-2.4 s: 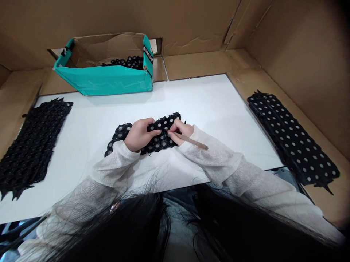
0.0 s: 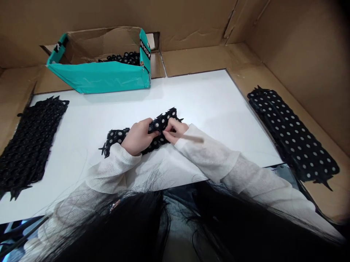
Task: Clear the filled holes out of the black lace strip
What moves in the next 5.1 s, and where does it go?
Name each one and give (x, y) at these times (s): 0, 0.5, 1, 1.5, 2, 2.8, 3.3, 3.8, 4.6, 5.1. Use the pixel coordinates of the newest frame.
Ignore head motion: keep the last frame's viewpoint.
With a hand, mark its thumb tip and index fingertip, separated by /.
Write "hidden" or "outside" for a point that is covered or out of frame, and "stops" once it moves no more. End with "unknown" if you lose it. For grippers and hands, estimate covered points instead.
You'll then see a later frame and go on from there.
black lace strip with holes: (152, 136) (153, 134) (146, 129) (148, 128) (146, 128) (146, 127) (146, 132) (145, 131) (143, 133) (146, 135)
brown-handled pointed blade tool: (186, 137) (176, 130) (190, 124) (222, 113) (202, 116) (183, 111) (202, 107) (197, 133) (191, 135) (205, 137)
left hand: (159, 132)/(154, 131) (157, 129)/(154, 117) (171, 141)/(163, 118) (164, 138)/(162, 137) (166, 140)/(164, 141) (166, 137)/(161, 140) (166, 122)/(162, 116) (172, 120)/(172, 118) (172, 122)/(173, 118) (175, 128)/(171, 122)
right hand: (165, 132)/(169, 133) (169, 125)/(180, 117) (176, 114)/(184, 114) (203, 101)/(184, 105) (179, 127)/(187, 122) (171, 126)/(175, 123) (181, 107)/(186, 110) (181, 124)/(186, 124) (179, 124)/(181, 125) (185, 131)/(189, 130)

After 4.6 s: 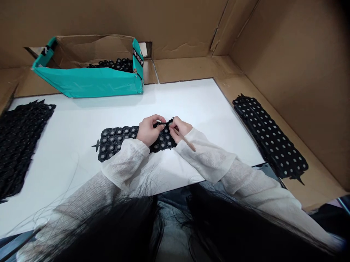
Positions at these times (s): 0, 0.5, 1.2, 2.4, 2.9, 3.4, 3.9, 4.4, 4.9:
black lace strip with holes: (136, 138) (139, 139) (138, 138) (137, 145) (137, 144) (135, 146) (141, 149) (148, 150) (137, 154)
brown-handled pointed blade tool: (183, 138) (196, 140) (184, 143) (195, 149) (199, 137) (198, 140) (189, 147) (197, 141) (177, 144)
left hand: (164, 126)/(165, 123) (168, 132)/(163, 126) (166, 131)/(165, 130) (166, 138)/(156, 141) (163, 135)/(160, 136) (165, 140)/(163, 140) (168, 141)/(163, 141) (167, 139)/(168, 134) (141, 144)/(133, 142)
right hand: (171, 129)/(173, 129) (177, 135)/(181, 134) (171, 135)/(173, 135) (177, 144)/(179, 144) (176, 137)/(183, 136) (176, 141)/(180, 140) (169, 140)/(174, 140) (183, 124)/(180, 120) (160, 135)/(163, 136)

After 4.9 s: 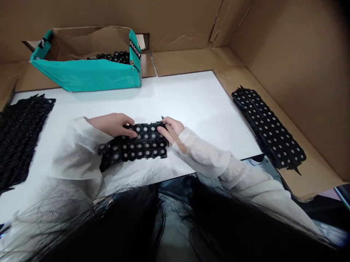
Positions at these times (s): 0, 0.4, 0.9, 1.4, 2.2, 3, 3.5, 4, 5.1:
brown-handled pointed blade tool: (174, 136) (173, 133) (188, 142) (184, 139) (177, 135) (187, 139) (179, 146) (174, 143) (186, 137)
left hand: (139, 136)/(132, 134) (156, 131)/(155, 127) (155, 128)/(153, 125) (154, 127)/(153, 125) (154, 127)/(150, 124) (150, 123)/(147, 120) (155, 131)/(151, 130) unknown
right hand: (158, 128)/(161, 128) (160, 121)/(160, 119) (164, 128)/(173, 131) (163, 129)/(172, 133) (168, 133)/(169, 133) (174, 135)/(173, 137) (171, 143)/(174, 148) (168, 141)/(168, 143) (174, 134)/(172, 133)

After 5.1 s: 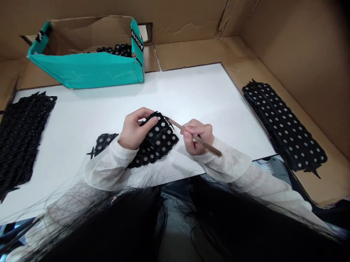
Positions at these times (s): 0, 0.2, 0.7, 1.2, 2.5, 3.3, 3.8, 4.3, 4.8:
brown-handled pointed blade tool: (194, 136) (191, 138) (190, 137) (193, 134) (174, 133) (196, 141) (191, 143) (174, 133) (196, 128)
left hand: (159, 119)/(156, 118) (159, 120)/(156, 119) (158, 121)/(155, 117) (158, 120)/(153, 118) (160, 123)/(158, 121) (162, 128)/(156, 129) (159, 125)/(154, 126) (158, 125)/(156, 123) (155, 121)/(152, 117)
right hand: (180, 133)/(178, 132) (181, 135)/(182, 133) (180, 135)/(181, 134) (183, 132)/(184, 131) (171, 132)/(170, 134) (183, 139)/(185, 142) (180, 141)/(180, 142) (172, 131)/(172, 134) (189, 125)/(189, 122)

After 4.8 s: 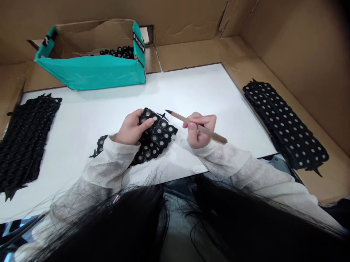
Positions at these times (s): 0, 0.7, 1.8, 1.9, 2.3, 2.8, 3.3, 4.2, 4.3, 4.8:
brown-handled pointed blade tool: (197, 127) (182, 122) (184, 119) (185, 120) (186, 118) (200, 130) (197, 134) (174, 143) (175, 142) (200, 133)
left hand: (157, 120)/(154, 117) (165, 116)/(153, 104) (169, 129)/(163, 114) (172, 131)/(166, 122) (168, 129)/(165, 127) (161, 124)/(156, 121) (160, 125)/(157, 123) (160, 125)/(149, 124) (160, 125)/(149, 125) (158, 124)/(155, 121)
right hand: (190, 124)/(190, 122) (169, 124)/(176, 118) (174, 121)/(178, 118) (175, 122)/(179, 118) (175, 120)/(180, 114) (191, 129)/(188, 125) (186, 133)/(186, 130) (169, 135)/(162, 137) (170, 132)/(163, 133) (191, 129)/(190, 128)

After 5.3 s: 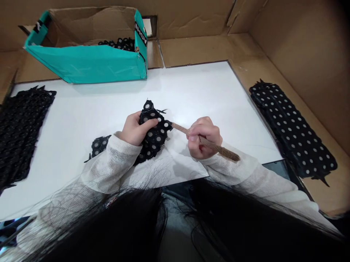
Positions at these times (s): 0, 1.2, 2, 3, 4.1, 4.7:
brown-handled pointed blade tool: (203, 140) (196, 130) (203, 140) (200, 144) (203, 139) (196, 142)
left hand: (160, 120)/(154, 122) (160, 123)/(156, 119) (161, 135)/(158, 132) (162, 132)/(158, 129) (159, 127)/(155, 122) (160, 123)/(154, 124)
right hand: (192, 134)/(190, 136) (187, 124)/(182, 125) (191, 134)/(190, 137) (187, 138)/(185, 141) (190, 132)/(188, 134) (185, 136)/(183, 138)

